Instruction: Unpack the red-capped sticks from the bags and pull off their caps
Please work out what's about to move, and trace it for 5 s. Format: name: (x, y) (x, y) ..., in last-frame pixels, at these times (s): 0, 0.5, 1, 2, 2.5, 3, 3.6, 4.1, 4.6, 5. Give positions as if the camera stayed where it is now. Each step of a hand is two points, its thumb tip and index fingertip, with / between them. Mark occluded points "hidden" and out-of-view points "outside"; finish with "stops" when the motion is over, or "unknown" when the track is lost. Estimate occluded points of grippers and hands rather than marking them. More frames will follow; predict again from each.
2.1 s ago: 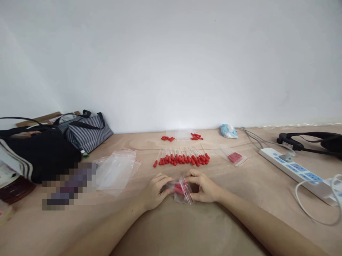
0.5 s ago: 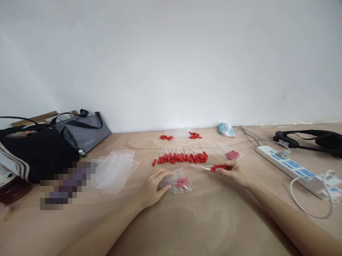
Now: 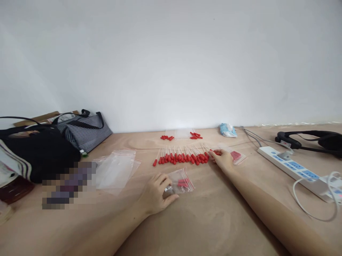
clear zip bag: (177, 182) (174, 177) (176, 183) (176, 186) (176, 184) (177, 187) (173, 185) (120, 169) (126, 175) (125, 177)
clear zip bag: (234, 154) (234, 154) (234, 154) (234, 154) (234, 154) (234, 154) (234, 154) (231, 154) (224, 140) (181, 188)
bunch of red-capped sticks: (181, 183) (178, 178) (179, 182) (194, 183) (207, 180) (213, 157) (202, 157) hidden hidden hidden
left hand: (177, 197)/(171, 189) (168, 186)/(173, 186) (170, 195)/(177, 180) (162, 188)/(177, 181) (170, 195)/(177, 180) (170, 196)/(176, 179) (166, 179)/(159, 178) (114, 171)/(108, 165) (141, 172)/(139, 165) (177, 190)/(180, 176)
right hand: (210, 151)/(212, 152) (213, 152)/(213, 156) (215, 155)/(214, 155) (196, 189)/(193, 184) (207, 183)/(199, 174) (218, 159)/(217, 156) (205, 157)/(202, 155) (232, 152)/(240, 155) (230, 146)/(232, 147) (182, 182)/(182, 172)

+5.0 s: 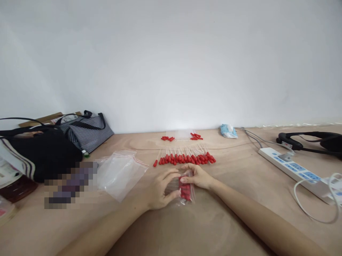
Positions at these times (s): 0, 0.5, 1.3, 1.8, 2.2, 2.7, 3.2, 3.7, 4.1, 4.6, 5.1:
clear zip bag: (181, 188) (172, 182) (173, 183) (174, 188) (173, 188) (174, 188) (174, 188) (174, 188) (174, 187) (173, 187) (177, 182)
left hand: (177, 190)/(180, 177) (178, 192)/(181, 176) (178, 192)/(181, 177) (178, 179)/(185, 181) (179, 182)/(183, 185) (179, 182)/(182, 186) (180, 182)/(183, 185) (180, 182)/(182, 186) (179, 181)/(182, 185) (177, 181)/(179, 186) (173, 190)/(174, 173)
right hand: (182, 183)/(183, 172) (189, 186)/(187, 184) (189, 185)/(187, 185) (187, 187)/(183, 187) (187, 188)/(184, 189) (185, 186)/(185, 189) (187, 186)/(188, 189) (184, 188)/(187, 191) (184, 186)/(183, 188) (184, 186)/(187, 190) (189, 179)/(185, 180)

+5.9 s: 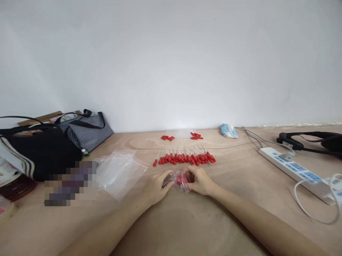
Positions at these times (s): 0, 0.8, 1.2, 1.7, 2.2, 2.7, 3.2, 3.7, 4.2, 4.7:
clear zip bag: (176, 181) (178, 180) (178, 181) (178, 181) (177, 182) (178, 183) (174, 188) (130, 168) (126, 170) (123, 172)
bunch of red-capped sticks: (181, 176) (191, 172) (206, 149) (200, 157) hidden hidden hidden hidden hidden hidden
bunch of red-capped sticks: hidden (182, 182) (181, 178) (181, 178) (183, 178) (192, 179) (199, 165) (192, 161) (163, 156) (160, 159)
left hand: (173, 182)/(174, 173) (171, 183)/(172, 173) (174, 189)/(175, 173) (174, 190)/(175, 175) (174, 190)/(176, 174) (174, 192)/(175, 175) (166, 183)/(164, 177) (125, 165)/(120, 165) (134, 175)/(134, 165) (133, 164)/(133, 164)
right hand: (182, 186)/(184, 178) (194, 175)/(193, 171) (208, 151)/(207, 149) (196, 160)/(196, 154) (184, 185)/(184, 177) (198, 182)/(195, 179) (203, 164)/(203, 160) (199, 159)/(200, 155) (161, 159)/(157, 159) (176, 179)/(171, 176)

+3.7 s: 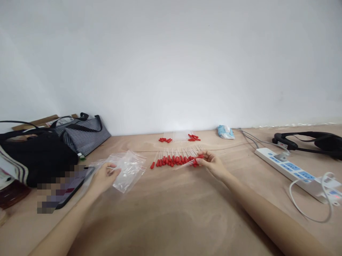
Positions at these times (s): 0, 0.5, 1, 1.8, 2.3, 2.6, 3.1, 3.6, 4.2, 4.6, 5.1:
clear zip bag: (127, 171) (123, 174) (120, 176) stops
bunch of red-capped sticks: (189, 164) (160, 159) (158, 161) (158, 161) hidden hidden hidden hidden hidden hidden hidden
clear stick: hidden hidden hidden hidden hidden (160, 156) (177, 180) (176, 183) (184, 172) stops
red cap: hidden hidden hidden hidden hidden (162, 164) (169, 180) (169, 184) (156, 174) (154, 172) (151, 173)
left hand: (122, 169)/(118, 168) (132, 179)/(132, 168) (130, 168)/(131, 167) (165, 194)/(171, 184) (179, 160)/(176, 160) (168, 163)/(168, 163) (165, 181)/(168, 179) (171, 184)/(174, 184) (159, 174)/(159, 173) (163, 171)/(156, 168) (156, 160)/(154, 163)
right hand: (196, 161)/(198, 157) (159, 162)/(155, 162) (173, 182)/(168, 179) (192, 192)/(185, 178) (191, 192)/(185, 178) (193, 189)/(188, 175) (179, 183)/(175, 178) (179, 185)/(177, 185) (190, 174)/(183, 169) (184, 176)/(183, 176) (191, 173)/(189, 173)

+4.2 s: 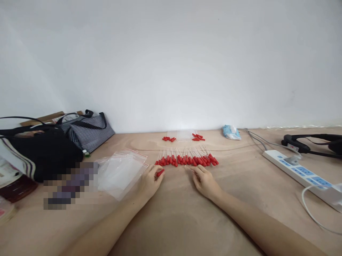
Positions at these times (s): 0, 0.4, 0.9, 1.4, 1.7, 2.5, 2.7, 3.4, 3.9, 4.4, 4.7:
clear stick: (189, 173) (188, 173) (189, 173) (189, 173) (189, 173) (189, 173) (189, 173) (188, 173) (180, 178) stops
red cap: (160, 173) (158, 171) (155, 172) (151, 172) stops
clear stick: hidden hidden (161, 155) (186, 189) (185, 192) (185, 188) (190, 176) (192, 175) (183, 177) stops
red cap: hidden hidden (156, 163) (175, 189) (175, 191) (168, 187) (163, 179) (157, 171) stops
clear stick: hidden hidden hidden hidden hidden hidden hidden hidden (152, 151) (184, 188) (183, 189)
left hand: (163, 173)/(163, 172) (166, 171)/(160, 167) (160, 159)/(158, 162) (171, 191)/(170, 190) (177, 194)/(179, 185) (167, 188)/(170, 192) (162, 179)/(165, 177) (155, 161)/(152, 166) (152, 159)/(150, 163) (173, 188)/(173, 190) (178, 192)/(179, 187)
right hand: (195, 174)/(188, 169) (188, 177)/(187, 177) (196, 174)/(193, 173) (188, 193)/(184, 185) (187, 191)/(186, 191) (195, 190)/(187, 187) (200, 182)/(190, 175) (190, 181)/(187, 172) (193, 182)/(189, 174) (187, 191)/(182, 183) (187, 191)/(182, 189)

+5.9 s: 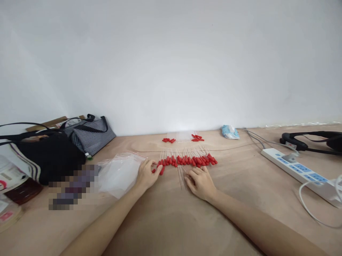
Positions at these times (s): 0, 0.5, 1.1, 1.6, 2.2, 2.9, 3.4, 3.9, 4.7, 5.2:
red cap: (162, 171) (170, 170) stops
clear stick: hidden (160, 155) (184, 184) (185, 189) (184, 190) (195, 180) (189, 172) (188, 172) (186, 174) (186, 174)
red cap: hidden hidden (177, 184) (178, 189) (177, 191) (165, 181) (162, 169) stops
red-capped clear stick: hidden hidden hidden hidden hidden hidden hidden (163, 159) (179, 186) (180, 190)
left hand: (160, 166)/(157, 166) (157, 161)/(155, 167) (175, 185)/(173, 186) (177, 190)/(178, 191) (175, 189)/(177, 194) (166, 183)/(168, 186) (165, 170)/(164, 168) (162, 158)/(159, 165) (176, 188)/(177, 183) (174, 188)/(177, 191)
right hand: (187, 177)/(187, 178) (185, 180)/(186, 177) (188, 187)/(184, 183) (189, 188)/(187, 190) (189, 189)/(191, 193) (197, 182)/(196, 187) (193, 175)/(186, 173) (189, 176)/(186, 175) (186, 188)/(180, 184) (189, 192)/(184, 191)

